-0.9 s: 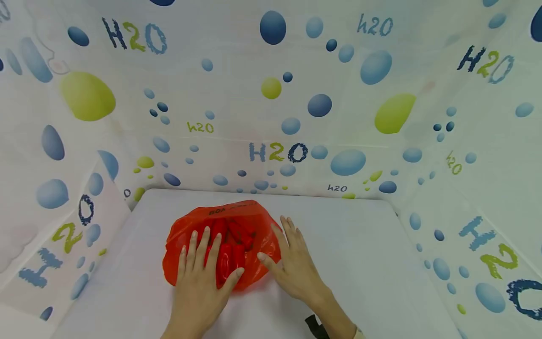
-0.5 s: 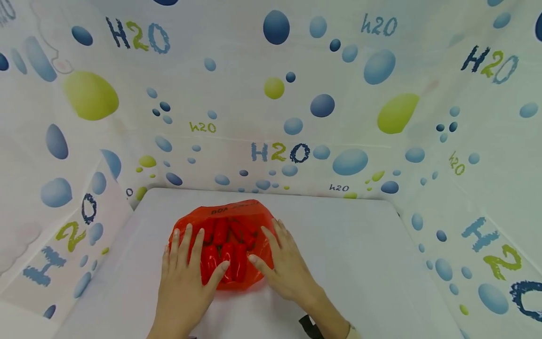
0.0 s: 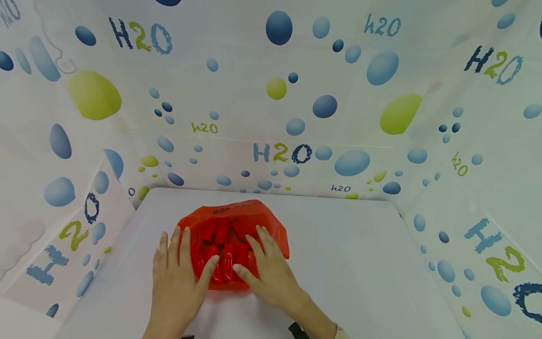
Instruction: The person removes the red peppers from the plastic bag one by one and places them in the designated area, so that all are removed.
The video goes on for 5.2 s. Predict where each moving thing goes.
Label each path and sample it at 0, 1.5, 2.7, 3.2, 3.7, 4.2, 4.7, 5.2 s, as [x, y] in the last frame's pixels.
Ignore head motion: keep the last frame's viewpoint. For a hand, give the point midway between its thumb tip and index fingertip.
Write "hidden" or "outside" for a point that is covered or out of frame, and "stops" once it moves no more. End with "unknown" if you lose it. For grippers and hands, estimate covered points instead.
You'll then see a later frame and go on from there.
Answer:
red chili pepper: [242, 257] [243, 258] [244, 256] [247, 252] [251, 242] [258, 241] [267, 240] [279, 233]
left hand: [196, 244] [171, 256] [174, 260] [176, 260] [177, 250] stops
right hand: [235, 250] [236, 257] [239, 263] [244, 257] [248, 248] [255, 246] [263, 243] [275, 235]

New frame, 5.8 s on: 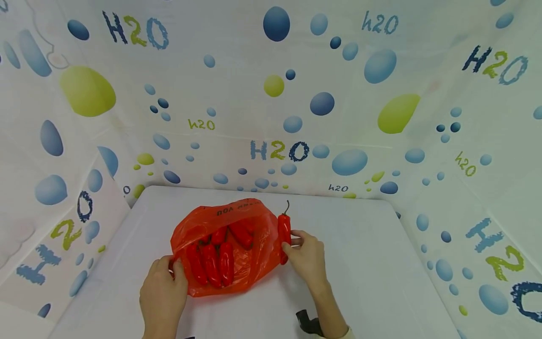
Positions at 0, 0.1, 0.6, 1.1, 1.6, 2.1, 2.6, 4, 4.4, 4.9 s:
red chili pepper: [285, 236] [286, 235] [293, 230] [302, 225] [306, 223] [307, 222] [307, 223] [314, 221] stops
right hand: [279, 236] [282, 235] [290, 232] [298, 227] [303, 226] [305, 225] [306, 225] [297, 210] [274, 215] [247, 233]

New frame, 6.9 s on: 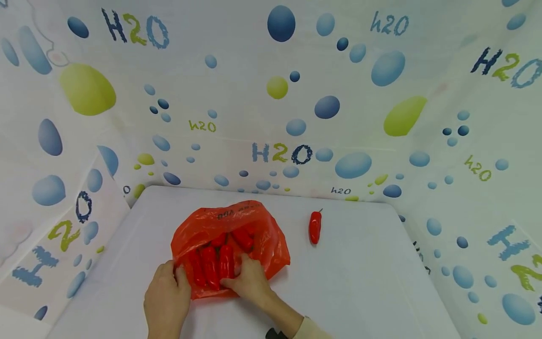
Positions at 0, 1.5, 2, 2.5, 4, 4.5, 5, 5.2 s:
red chili pepper: [227, 265] [242, 259] [250, 259] [257, 258] [293, 235] [303, 232] [315, 230] [319, 229]
right hand: [222, 271] [239, 270] [246, 270] [254, 265] [288, 242] [298, 239] [309, 236] [313, 235]

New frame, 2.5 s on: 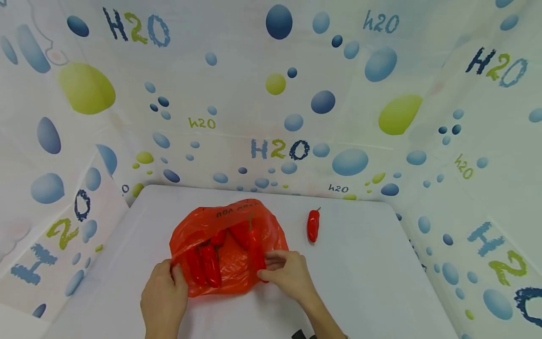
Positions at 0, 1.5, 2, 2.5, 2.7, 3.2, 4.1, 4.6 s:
red chili pepper: [257, 255] [292, 233] [302, 229] [314, 228] [317, 227] stops
right hand: [254, 263] [287, 240] [297, 237] [307, 234] [311, 234] [315, 234] stops

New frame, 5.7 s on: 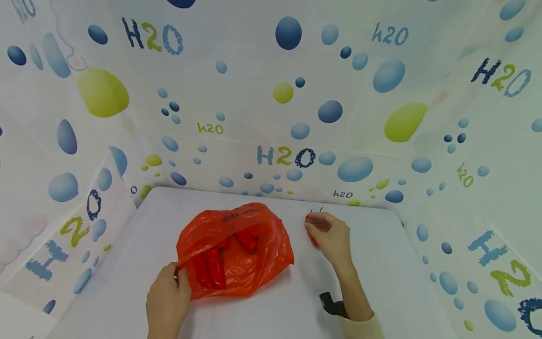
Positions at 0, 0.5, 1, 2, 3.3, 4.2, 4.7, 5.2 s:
red chili pepper: [216, 268] [216, 268] [216, 268] [215, 268] [217, 267] [230, 261] [238, 256] [245, 252]
right hand: [300, 220] [261, 238] [235, 256] [212, 269] [214, 276] [226, 268] [235, 262] [243, 259]

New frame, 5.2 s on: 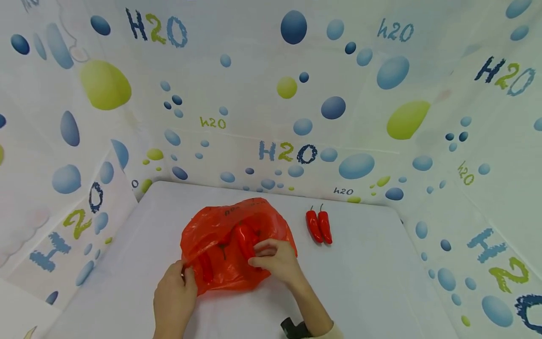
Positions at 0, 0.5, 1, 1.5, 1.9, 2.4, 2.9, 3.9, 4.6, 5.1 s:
red chili pepper: [247, 247] [256, 241] [271, 239] [285, 234] [291, 232] [298, 229] [312, 226] [331, 222] [334, 224] [334, 227]
right hand: [245, 254] [255, 250] [270, 245] [282, 242] [288, 239] [294, 235] [308, 233] [327, 228] [330, 231] [330, 234]

